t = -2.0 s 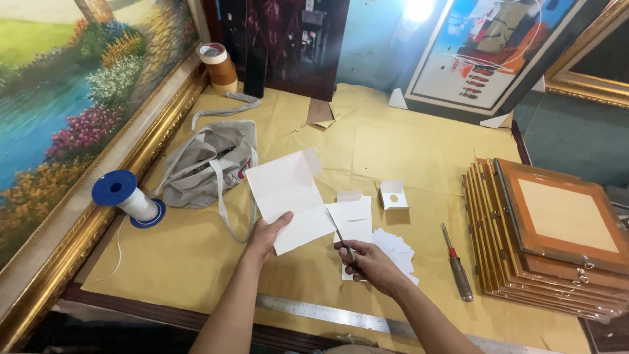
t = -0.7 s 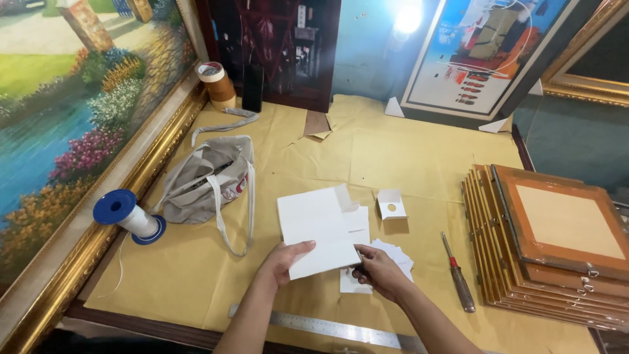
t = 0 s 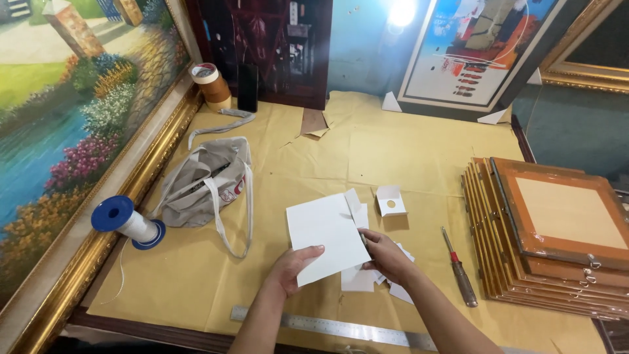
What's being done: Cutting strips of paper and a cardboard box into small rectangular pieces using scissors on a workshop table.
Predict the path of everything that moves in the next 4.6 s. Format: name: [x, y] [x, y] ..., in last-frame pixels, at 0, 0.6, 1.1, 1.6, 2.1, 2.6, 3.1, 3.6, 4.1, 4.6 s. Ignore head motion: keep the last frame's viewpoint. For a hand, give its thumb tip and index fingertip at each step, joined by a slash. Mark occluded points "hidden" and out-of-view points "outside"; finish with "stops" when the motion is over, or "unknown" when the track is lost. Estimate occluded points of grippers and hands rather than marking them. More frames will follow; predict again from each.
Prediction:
black-handled scissors: [361, 234] [361, 225] [367, 225] [387, 213] [370, 224] [363, 225] [336, 244] [339, 240] [338, 241] [346, 233]
white creased cardboard sheet: [325, 237] [331, 239] [332, 247] [334, 211] [316, 202] [315, 202] [313, 201] [316, 201] [315, 201] [328, 204]
left hand: [323, 250]/[328, 247] [328, 253]/[332, 249] [330, 265]/[332, 263] [269, 223]/[299, 214] [304, 230]/[298, 236] [315, 226]/[319, 233] [324, 222]/[327, 231] [328, 222]/[329, 230] [329, 222]/[331, 229] [344, 227]/[341, 237]
right hand: [355, 239]/[344, 235] [355, 236]/[347, 231] [361, 224]/[352, 227] [362, 214]/[379, 212] [359, 229]/[366, 224] [352, 226]/[353, 224] [331, 251]/[324, 253] [332, 243]/[329, 252] [332, 247]/[329, 252] [340, 235]/[343, 240]

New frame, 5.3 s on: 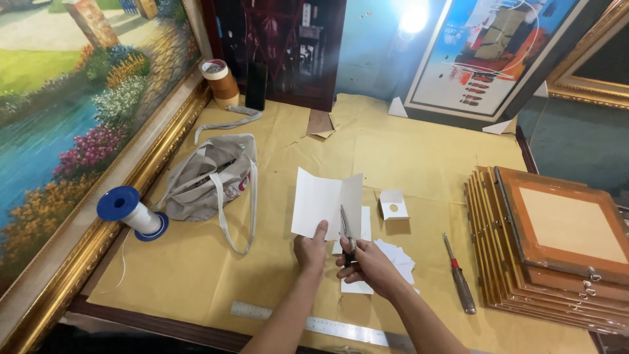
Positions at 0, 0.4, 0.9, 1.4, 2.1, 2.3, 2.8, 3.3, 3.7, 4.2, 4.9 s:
black-handled scissors: [347, 239] [347, 235] [354, 224] [351, 226] [349, 228] [348, 231] [363, 203] [361, 219] [337, 246] [340, 246] [342, 247]
white creased cardboard sheet: [326, 205] [327, 202] [331, 210] [330, 214] [322, 219] [316, 220] [326, 238] [320, 210] [309, 202] [318, 205] [321, 209]
left hand: [328, 221]/[318, 232] [321, 216]/[316, 225] [340, 225]/[335, 234] [339, 228]/[334, 236] [339, 228]/[336, 239] [337, 232]/[332, 242] [324, 266]/[320, 255] [329, 223]/[319, 227] [314, 220]/[309, 212] [323, 222]/[318, 216] [326, 226]/[322, 219]
right hand: [341, 237]/[343, 253] [346, 228]/[350, 252] [344, 219]/[347, 235] [344, 221]/[346, 235] [341, 224]/[352, 233] [339, 227]/[351, 233] [347, 222]/[363, 198] [342, 220]/[359, 215] [335, 255]/[328, 259] [335, 250]/[329, 255] [338, 251]/[330, 254]

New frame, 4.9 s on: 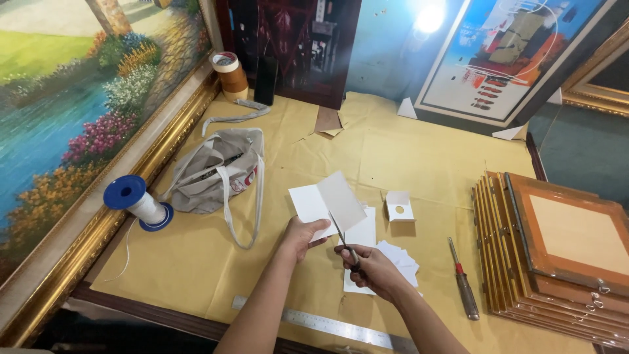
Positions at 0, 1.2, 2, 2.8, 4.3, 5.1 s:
black-handled scissors: [346, 246] [353, 229] [361, 246] [356, 227] [402, 227] [406, 230]
white creased cardboard sheet: [326, 206] [340, 203] [326, 197] [340, 214] [335, 228] [353, 230]
left hand: [331, 224]/[327, 216] [346, 216]/[335, 216] [329, 204]/[320, 213] [345, 221]/[339, 228] [339, 234]/[326, 224] [354, 228]/[335, 218]
right hand: [342, 249]/[333, 252] [351, 231]/[346, 242] [354, 247]/[353, 262] [348, 223]/[346, 234] [387, 220]/[394, 223] [398, 223]/[399, 224]

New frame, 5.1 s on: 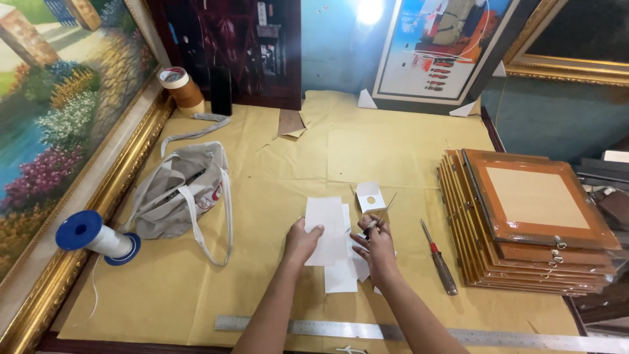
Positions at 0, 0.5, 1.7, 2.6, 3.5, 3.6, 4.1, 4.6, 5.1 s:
black-handled scissors: [375, 221] [351, 219] [343, 196] [367, 206] [385, 196] [392, 193] [356, 197] [337, 241] [328, 247]
white creased cardboard sheet: [325, 230] [304, 233] [313, 236] [322, 220] [338, 220] [329, 218] [322, 227] [292, 212] [302, 222]
left hand: [325, 228]/[307, 220] [291, 246]/[293, 240] [333, 248]/[332, 235] [323, 223]/[317, 215] [332, 220]/[313, 214] [324, 220]/[305, 212] [321, 227]/[302, 213] [292, 214]/[267, 207] [301, 223]/[278, 216]
right hand: [365, 216]/[369, 216] [345, 212]/[343, 211] [327, 213]/[337, 195] [350, 207]/[360, 185] [390, 190]/[376, 181] [390, 188]/[379, 175] [352, 197]/[343, 184] [325, 252]/[325, 248] [319, 252]/[319, 251]

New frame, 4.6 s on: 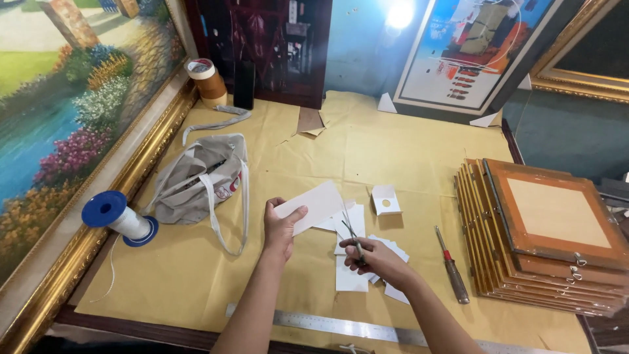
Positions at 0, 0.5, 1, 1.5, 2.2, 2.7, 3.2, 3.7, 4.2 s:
black-handled scissors: [354, 239] [346, 243] [361, 250] [389, 265] [404, 259] [406, 266] stops
white creased cardboard sheet: [310, 207] [319, 217] [336, 222] [367, 231] [382, 233] [384, 243] stops
left hand: [309, 209]/[286, 201] [318, 219]/[296, 210] [334, 223]/[314, 213] [363, 229]/[344, 218] [377, 232]/[359, 221] [380, 243]/[361, 229] [382, 247]/[362, 232] [386, 251]/[366, 237] [382, 246]/[364, 231]
right hand: [343, 248]/[341, 245] [337, 248]/[335, 247] [354, 255]/[349, 256] [383, 267]/[374, 270] [398, 259]/[391, 268] [398, 262]/[392, 266] [397, 262]/[394, 270] [395, 263]/[397, 276] [398, 257]/[395, 273]

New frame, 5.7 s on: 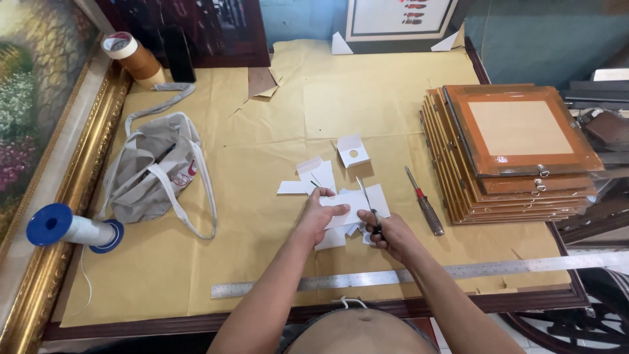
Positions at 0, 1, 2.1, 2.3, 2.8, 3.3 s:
left hand: [351, 208]/[333, 195] [352, 203]/[334, 191] [349, 208]/[333, 196] [343, 203]/[327, 192] [344, 193]/[328, 183] [351, 203]/[335, 194]

